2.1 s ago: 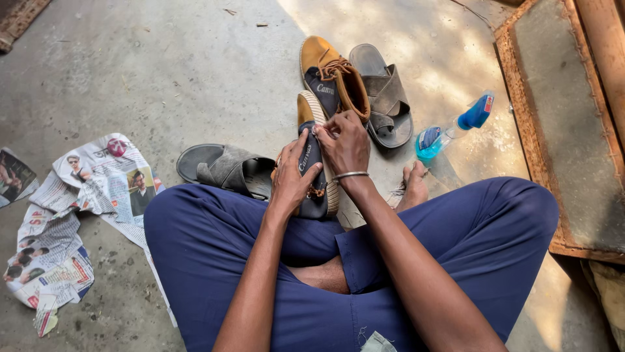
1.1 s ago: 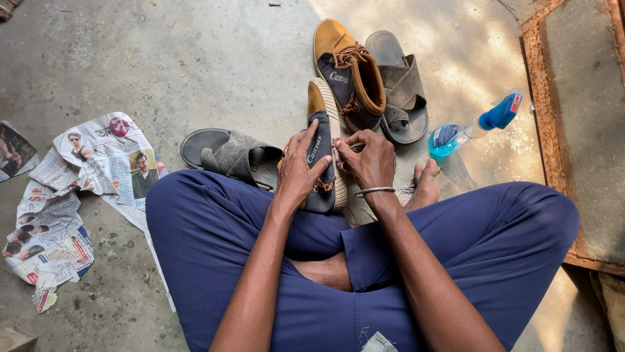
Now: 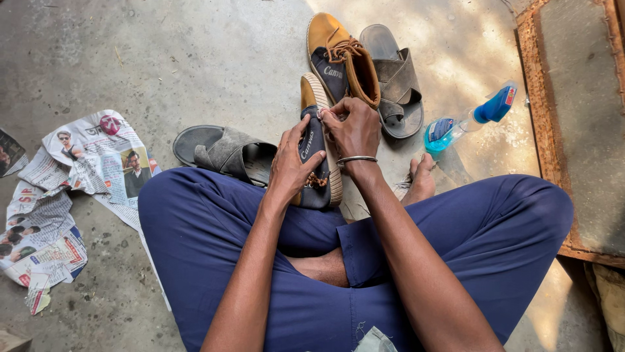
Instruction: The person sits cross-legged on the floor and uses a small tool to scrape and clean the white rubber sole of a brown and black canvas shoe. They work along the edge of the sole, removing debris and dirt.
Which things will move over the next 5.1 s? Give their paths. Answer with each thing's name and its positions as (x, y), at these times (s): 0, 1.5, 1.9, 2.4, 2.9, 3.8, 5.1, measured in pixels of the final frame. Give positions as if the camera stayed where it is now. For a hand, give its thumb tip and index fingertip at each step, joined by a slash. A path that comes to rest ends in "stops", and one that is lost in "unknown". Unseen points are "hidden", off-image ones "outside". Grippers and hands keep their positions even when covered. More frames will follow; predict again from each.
small crumpled newspaper wad: (321, 114) (325, 116) (327, 134) (332, 160) (333, 163) (335, 166) (335, 170)
right hand: (324, 112)/(333, 116) (327, 112)/(337, 118) (329, 129)/(337, 135) (333, 156)/(341, 163) (336, 159)/(340, 160) (336, 161)/(341, 168) (336, 166)/(344, 172)

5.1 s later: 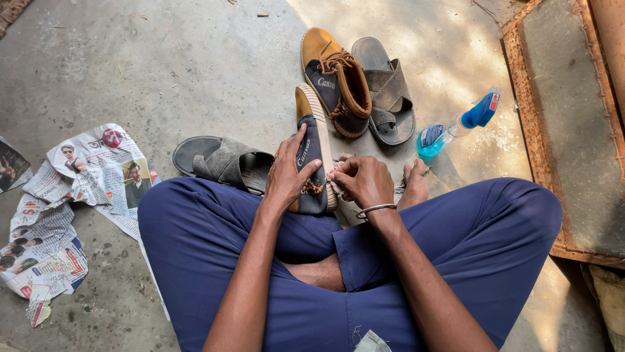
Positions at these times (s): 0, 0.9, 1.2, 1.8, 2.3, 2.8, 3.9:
small crumpled newspaper wad: (331, 177) (321, 147) (328, 172) (321, 159) (318, 128) (329, 172) (319, 130)
right hand: (332, 173)/(340, 178) (322, 142)/(331, 146) (328, 167)/(335, 169) (322, 155)/(329, 153) (319, 124)/(327, 122) (329, 168)/(334, 166) (322, 124)/(326, 128)

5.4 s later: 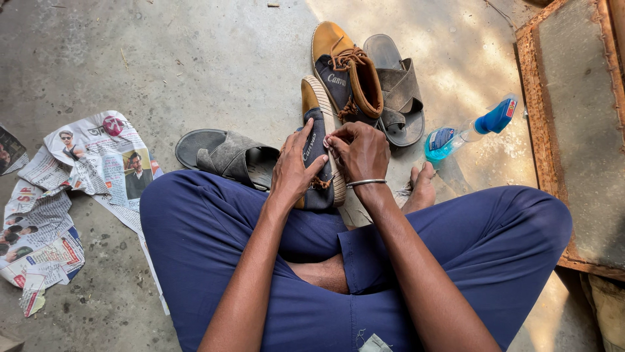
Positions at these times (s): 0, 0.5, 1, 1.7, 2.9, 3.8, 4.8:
small crumpled newspaper wad: (327, 143) (325, 116) (331, 138) (335, 160) (338, 159) (327, 128) (327, 121)
right hand: (327, 138)/(336, 135) (325, 113)/(333, 113) (332, 133)/(339, 134) (337, 154)/(342, 154) (341, 154)/(345, 157) (328, 123)/(336, 126) (328, 117)/(336, 118)

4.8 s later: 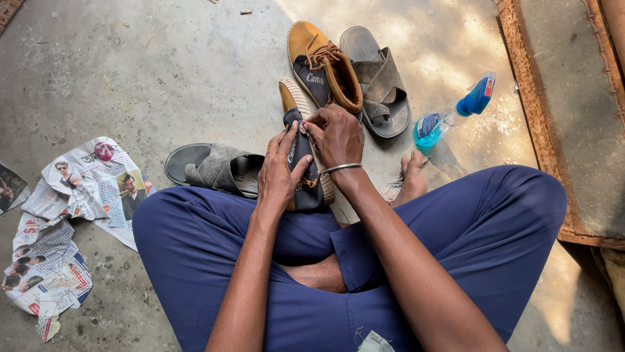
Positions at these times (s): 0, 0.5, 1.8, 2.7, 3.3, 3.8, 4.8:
small crumpled newspaper wad: (304, 127) (305, 129) (303, 120) (318, 161) (306, 143) (298, 124) (311, 156)
right hand: (303, 123)/(312, 123) (305, 127)/(311, 124) (303, 119)/(312, 119) (317, 158)/(323, 158) (305, 138)/(315, 138) (300, 118)/(306, 117) (312, 151)/(318, 148)

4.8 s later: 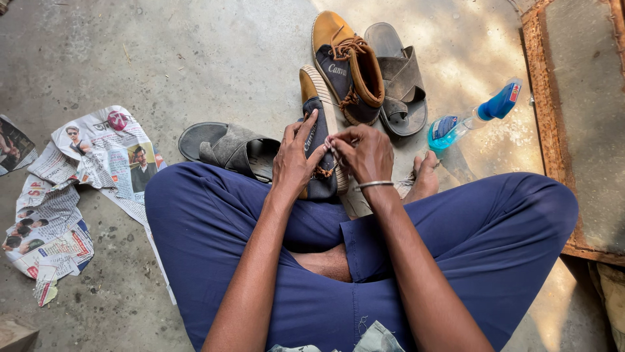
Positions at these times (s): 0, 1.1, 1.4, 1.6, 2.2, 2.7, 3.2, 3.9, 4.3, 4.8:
small crumpled newspaper wad: (330, 144) (335, 145) (333, 126) (327, 107) (341, 149) (329, 125) (322, 111) (331, 148) (331, 134) (325, 110)
right hand: (333, 138)/(338, 136) (337, 140)/(344, 138) (333, 121)/(340, 121) (328, 103)/(336, 103) (343, 143)/(349, 149) (330, 119)/(339, 122) (320, 106)/(329, 109) (331, 143)/(340, 147) (331, 128)/(341, 131) (324, 107)/(334, 108)

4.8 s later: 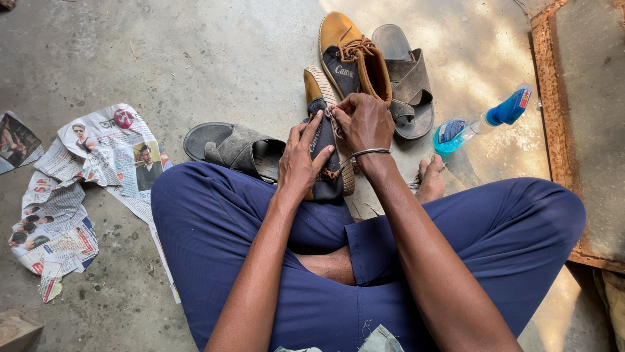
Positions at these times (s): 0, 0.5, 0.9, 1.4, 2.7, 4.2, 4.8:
small crumpled newspaper wad: (331, 111) (343, 150) (342, 150) (336, 131) (341, 154) (340, 140) (339, 138)
right hand: (330, 109)/(340, 110) (344, 143)/(354, 149) (343, 146)/(353, 145) (336, 127)/(347, 127) (341, 149)/(351, 149) (341, 133)/(349, 137) (338, 134)/(350, 134)

